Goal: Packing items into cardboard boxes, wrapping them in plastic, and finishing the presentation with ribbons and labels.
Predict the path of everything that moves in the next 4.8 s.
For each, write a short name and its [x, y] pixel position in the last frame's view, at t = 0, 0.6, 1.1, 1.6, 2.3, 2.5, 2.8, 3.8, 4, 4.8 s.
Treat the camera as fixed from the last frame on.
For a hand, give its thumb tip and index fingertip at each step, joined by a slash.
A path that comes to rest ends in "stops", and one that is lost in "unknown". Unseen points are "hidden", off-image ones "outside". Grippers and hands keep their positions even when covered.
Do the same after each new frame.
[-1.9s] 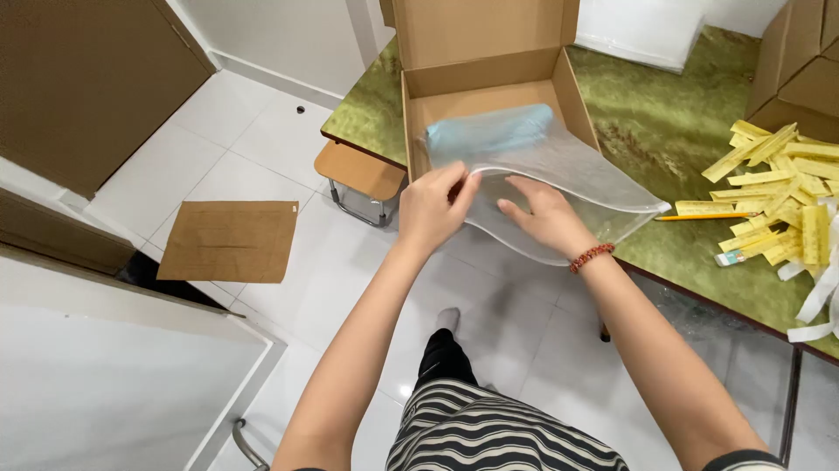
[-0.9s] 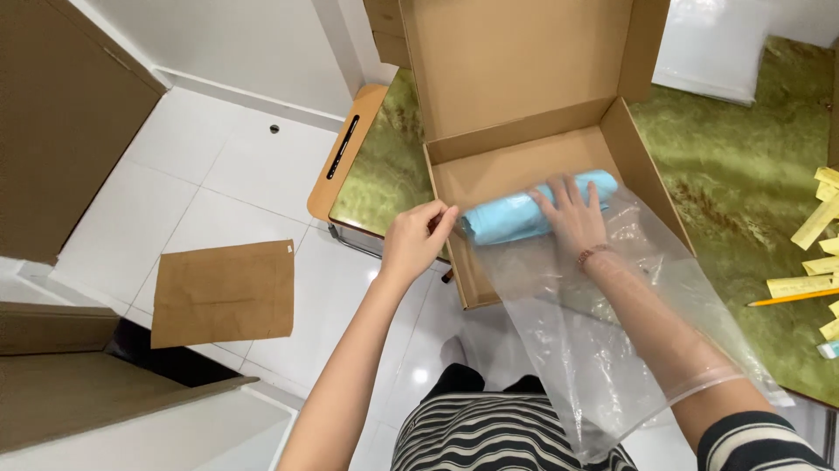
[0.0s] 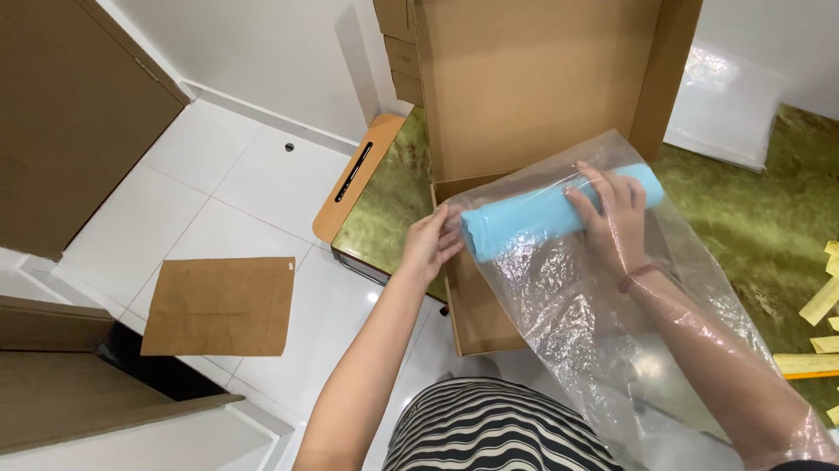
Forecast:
clear plastic zip bag: [616, 294] [588, 282] [559, 287] [555, 311] [545, 318] [548, 322] [540, 299] [563, 315] [572, 329] [572, 329]
light blue polo shirt: [561, 212] [584, 254] [632, 326] [631, 357] [640, 370] [641, 363] [680, 378] outside outside outside
left hand: [447, 202]/[453, 211] [413, 191]/[420, 186] [396, 203]/[404, 194] [398, 221]/[405, 211] [382, 234]/[389, 223] [387, 229]/[394, 219] [378, 227]/[385, 216] [423, 278]/[399, 262] [446, 315]/[423, 300] outside
right hand: [567, 205]/[568, 190] [602, 243]/[579, 234] [630, 319]/[618, 307] [615, 391]/[647, 331] [636, 376]/[653, 348] [636, 390]/[657, 347] [672, 399]/[688, 348] outside outside outside

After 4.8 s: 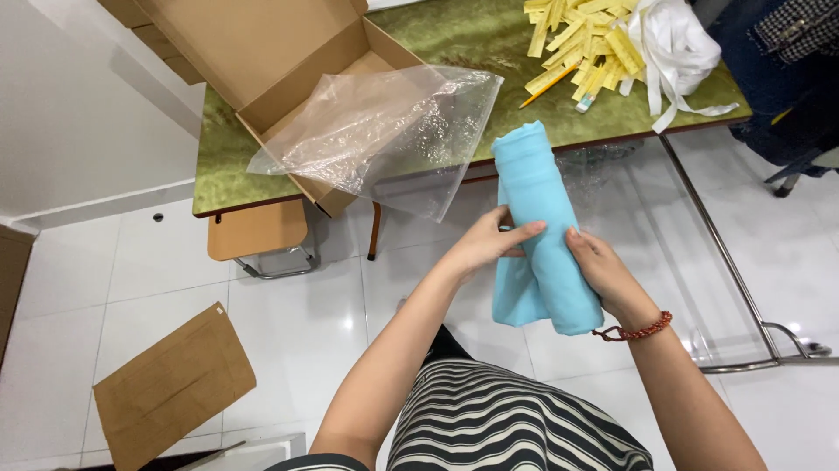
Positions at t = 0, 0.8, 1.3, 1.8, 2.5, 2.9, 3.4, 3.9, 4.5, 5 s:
light blue polo shirt: [544, 229] [531, 261] [549, 256] [525, 271] [528, 274] [507, 253] [534, 257] [510, 259] [532, 262] [540, 238]
left hand: [550, 223]/[531, 212] [542, 272]/[524, 250] [533, 245]/[534, 232] [544, 265]/[524, 241] [555, 274]/[540, 248] [526, 260]/[531, 219] [548, 275]/[533, 247] [524, 246]/[526, 237] [537, 264]/[542, 240] [518, 252]/[535, 228]
right hand: [560, 225]/[547, 240] [560, 224]/[539, 221] [552, 225]/[559, 221] [561, 226]/[542, 225] [570, 231]/[544, 231] [532, 239]/[527, 234] [584, 234]/[552, 224] [558, 238]/[536, 228] [576, 239]/[551, 225] [614, 237]/[599, 220]

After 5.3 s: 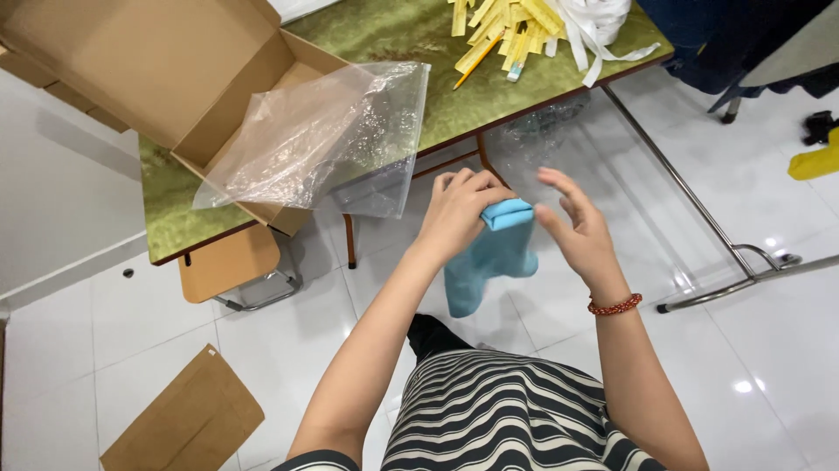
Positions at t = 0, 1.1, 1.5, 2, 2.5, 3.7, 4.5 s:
light blue polo shirt: [492, 249] [569, 154] [649, 95] outside outside outside outside
left hand: [478, 212]/[509, 203] [589, 139]/[581, 140] [687, 58]/[692, 65] outside outside outside outside
right hand: [534, 207]/[540, 176] [600, 151]/[588, 149] [710, 71]/[725, 59] outside outside outside outside

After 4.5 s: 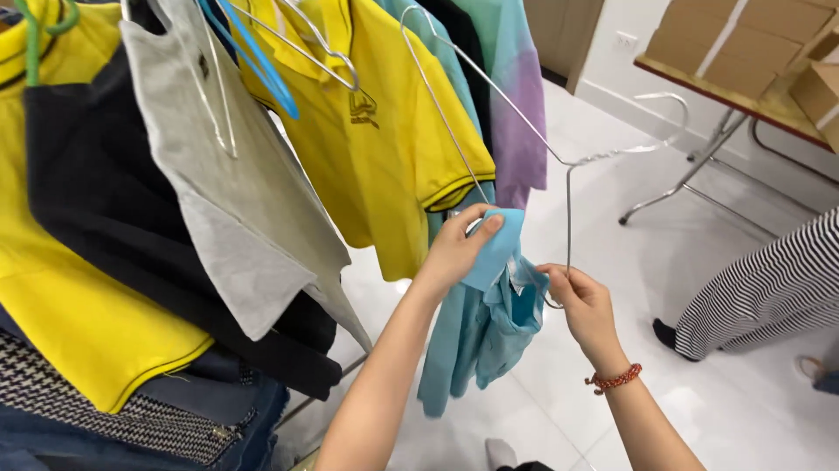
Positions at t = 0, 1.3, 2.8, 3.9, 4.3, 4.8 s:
light blue polo shirt: [485, 307] [481, 320] [493, 348] [540, 344] [515, 338] [505, 336]
silver wire hanger: [531, 177] [485, 285] [510, 308] [496, 285] [504, 290] [512, 292]
left hand: [500, 216]/[506, 211] [460, 262]/[466, 251] [413, 277]/[412, 279] [461, 302]/[455, 302] [468, 297]/[459, 287] [445, 286]/[448, 277]
right hand: [549, 269]/[537, 268] [528, 231]/[518, 255] [527, 278]/[536, 301] [518, 262]/[531, 285] [522, 266]/[535, 286] [562, 259]/[547, 261]

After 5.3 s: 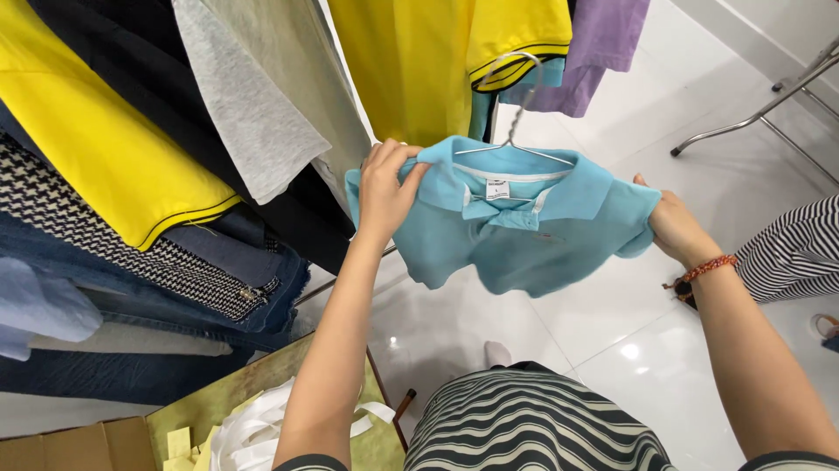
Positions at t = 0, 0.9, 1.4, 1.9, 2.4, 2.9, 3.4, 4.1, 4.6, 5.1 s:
light blue polo shirt: [505, 222] [506, 234] [491, 247] [489, 243] [521, 218] [505, 54] outside outside hidden hidden
silver wire hanger: [509, 154] [467, 165] [488, 177] [477, 186] [499, 118] outside outside hidden hidden hidden
left hand: [428, 159]/[424, 158] [386, 195]/[381, 209] [394, 185]/[392, 195] [391, 187]/[386, 200] [405, 102]/[417, 103] [361, 88]/[358, 56] [322, 91]/[331, 66] [359, 250]/[357, 228] outside outside
right hand: [630, 185]/[621, 197] [712, 152]/[702, 199] [629, 181]/[607, 198] [588, 209]/[566, 226] [617, 213]/[582, 186] outside outside [412, 88]/[416, 71] [381, 450]/[373, 455] outside

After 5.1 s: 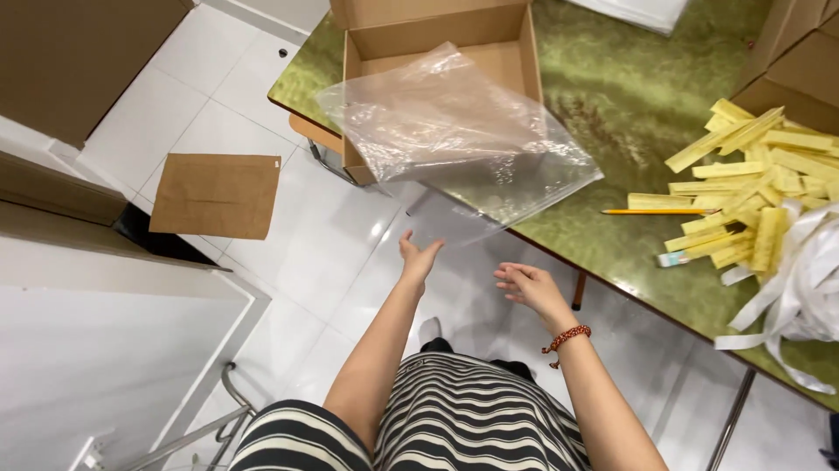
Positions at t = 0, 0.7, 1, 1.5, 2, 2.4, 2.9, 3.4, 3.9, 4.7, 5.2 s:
clear plastic zip bag: [452, 141] [456, 165] [473, 178] [433, 108] [442, 130] [450, 133] [453, 139] [461, 144] [460, 142] [437, 123] [411, 101]
left hand: [445, 241]/[412, 232] [433, 204]/[439, 208] [354, 155]/[365, 157] [254, 121]/[275, 109] [321, 150]/[335, 165] [328, 128]/[336, 143] [314, 126]/[323, 134] [321, 62]/[337, 79] [322, 87]/[331, 90] [278, 94]/[284, 101] outside
right hand: [505, 269]/[501, 267] [514, 233]/[514, 232] [543, 248]/[540, 238] [545, 170]/[544, 147] [561, 127]/[566, 123] [561, 87]/[559, 92] [559, 73]/[561, 77] [563, 40]/[556, 56] [566, 36]/[562, 46] [545, 9]/[540, 18] outside

